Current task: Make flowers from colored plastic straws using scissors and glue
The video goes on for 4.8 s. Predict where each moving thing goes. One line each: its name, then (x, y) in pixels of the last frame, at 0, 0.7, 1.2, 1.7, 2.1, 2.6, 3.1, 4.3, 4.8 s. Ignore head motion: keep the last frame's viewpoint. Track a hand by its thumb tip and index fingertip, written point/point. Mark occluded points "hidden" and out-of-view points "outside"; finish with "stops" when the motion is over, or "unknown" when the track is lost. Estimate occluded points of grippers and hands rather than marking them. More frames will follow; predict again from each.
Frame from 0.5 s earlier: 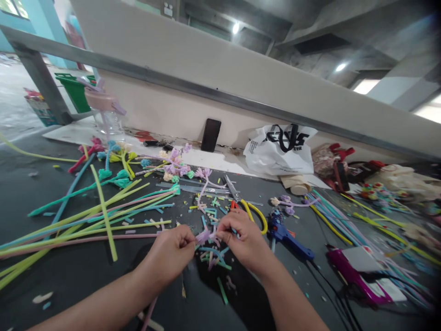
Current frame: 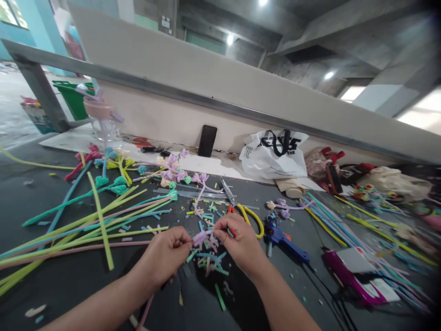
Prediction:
pink-stemmed straw flower with lilac head: (200, 238) (200, 243) (200, 245) (201, 240) (203, 249) (203, 243) (203, 245) (202, 248) (202, 254)
left hand: (191, 243)/(190, 250) (194, 249)/(194, 257) (194, 248)/(195, 257) (196, 246)/(191, 252) (195, 254)/(192, 257) (197, 252)/(190, 256) (199, 248)/(195, 253) (201, 247)/(196, 257) (202, 254)/(194, 267)
right hand: (216, 230)/(218, 236) (207, 241)/(208, 246) (207, 241)/(207, 246) (216, 241)/(206, 230) (210, 253)/(205, 248) (211, 253)/(204, 235) (205, 249)/(202, 241) (210, 248)/(209, 250) (209, 257)/(207, 260)

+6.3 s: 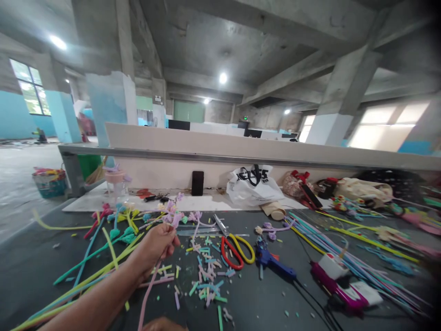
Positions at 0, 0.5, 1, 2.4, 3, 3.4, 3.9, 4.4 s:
pink-stemmed straw flower with lilac head: (174, 222) (187, 254) (184, 252) (181, 243) (183, 245) (183, 246) stops
blue hot glue gun: (274, 264) (274, 264) (274, 264) (218, 261) (214, 270) (213, 273) (214, 268) (218, 270)
left hand: (182, 229)/(177, 241) (192, 258)/(186, 274) (187, 256)/(182, 269) (181, 248)/(177, 260) (183, 249)/(179, 261) (181, 253)/(180, 260) (176, 258)/(181, 262) (177, 256)/(180, 261)

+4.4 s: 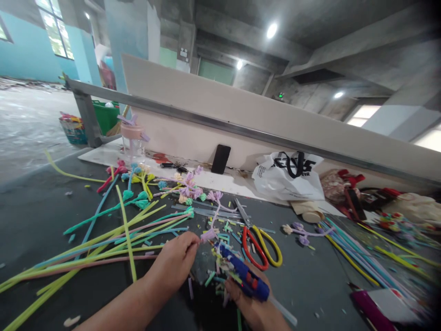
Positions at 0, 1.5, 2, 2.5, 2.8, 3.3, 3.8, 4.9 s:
pink-stemmed straw flower with lilac head: (206, 237) (207, 238) (209, 238) (201, 232) (202, 238) (204, 247) (207, 255) (210, 265)
blue hot glue gun: (245, 273) (248, 274) (246, 274) (252, 282) (257, 288) (269, 284) (267, 282) (311, 289)
left hand: (197, 244)/(200, 251) (192, 252)/(199, 253) (197, 256)/(203, 256) (202, 250)/(197, 253) (204, 254)/(199, 263) (206, 263)/(198, 268) (207, 271)/(198, 279) (210, 281)/(200, 291)

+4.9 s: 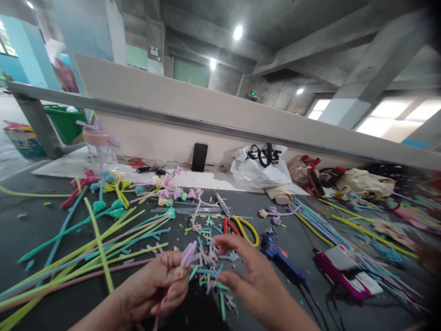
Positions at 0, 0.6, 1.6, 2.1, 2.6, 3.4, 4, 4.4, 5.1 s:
pink-stemmed straw flower with lilac head: (187, 257) (190, 264) (187, 235) (233, 210) (238, 212) (232, 213) (225, 218) (221, 221) (221, 223)
short light blue straw piece: hidden hidden hidden hidden hidden hidden (201, 209) (221, 219) (220, 224)
left hand: (187, 270)/(179, 282) (188, 281)/(183, 286) (187, 245)/(186, 250) (190, 246)/(189, 250) (202, 246)/(208, 251) (200, 225)/(206, 224) (203, 200)/(199, 204) (220, 214)/(215, 214) (221, 215)/(217, 218)
right hand: (223, 271)/(219, 239) (193, 257)/(195, 257) (189, 257)/(186, 253) (233, 222)/(234, 224) (243, 224)/(240, 222) (238, 220)/(237, 224) (228, 225)/(231, 231) (223, 231)/(225, 239) (219, 231)/(222, 236)

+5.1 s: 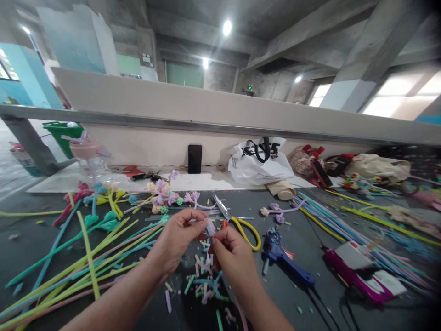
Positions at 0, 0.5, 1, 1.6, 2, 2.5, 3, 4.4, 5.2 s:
pink-stemmed straw flower with lilac head: (211, 229) (210, 229) (209, 229) (210, 230) (209, 230) (211, 228) (212, 225) (206, 237) (245, 221)
short light blue straw piece: (209, 231) (207, 231) (207, 230) (209, 229) (209, 230) (210, 229) (211, 225) (204, 237) (242, 220)
left hand: (209, 221)/(206, 224) (208, 220)/(204, 223) (208, 221)/(204, 223) (208, 220)/(205, 222) (207, 221)/(205, 223) (206, 220)/(204, 218) (200, 215)/(205, 216) (203, 229)/(204, 228) (197, 265)/(203, 269)
right hand: (210, 237)/(214, 243) (211, 238)/(213, 243) (209, 236)/(214, 242) (212, 232)/(215, 239) (211, 233)/(214, 239) (213, 233)/(217, 240) (218, 232)/(218, 237) (211, 238)/(201, 247) (249, 228)/(243, 227)

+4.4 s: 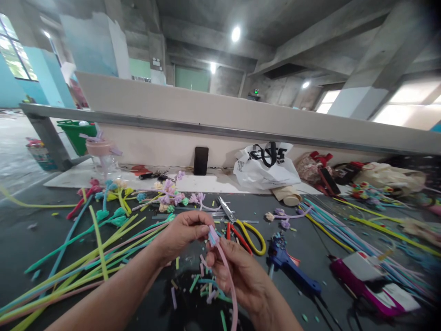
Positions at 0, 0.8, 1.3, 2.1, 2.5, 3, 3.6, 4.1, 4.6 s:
pink-stemmed straw flower with lilac head: (214, 237) (253, 223) (234, 223) (215, 232) (213, 237) (212, 236) (214, 234) (213, 234) (218, 230)
short light blue straw piece: (212, 237) (250, 222) (231, 223) hidden hidden hidden hidden hidden hidden
short light blue straw piece: hidden hidden hidden (200, 231) (211, 236) (211, 234) (213, 232) (212, 232) (215, 229)
left hand: (211, 229)/(212, 228) (203, 264)/(209, 269) (222, 283)/(224, 287) (203, 221)/(201, 223) (213, 228)/(211, 232) (211, 224)/(210, 228) (214, 225)/(212, 225) (215, 226)/(214, 224) (217, 229)/(217, 221)
right hand: (219, 238)/(209, 246) (257, 231)/(251, 229) (238, 229)/(239, 234) (218, 235)/(218, 241) (213, 236)/(211, 243) (214, 235)/(211, 240) (214, 234)/(214, 241) (213, 234)/(213, 241) (222, 232)/(222, 241)

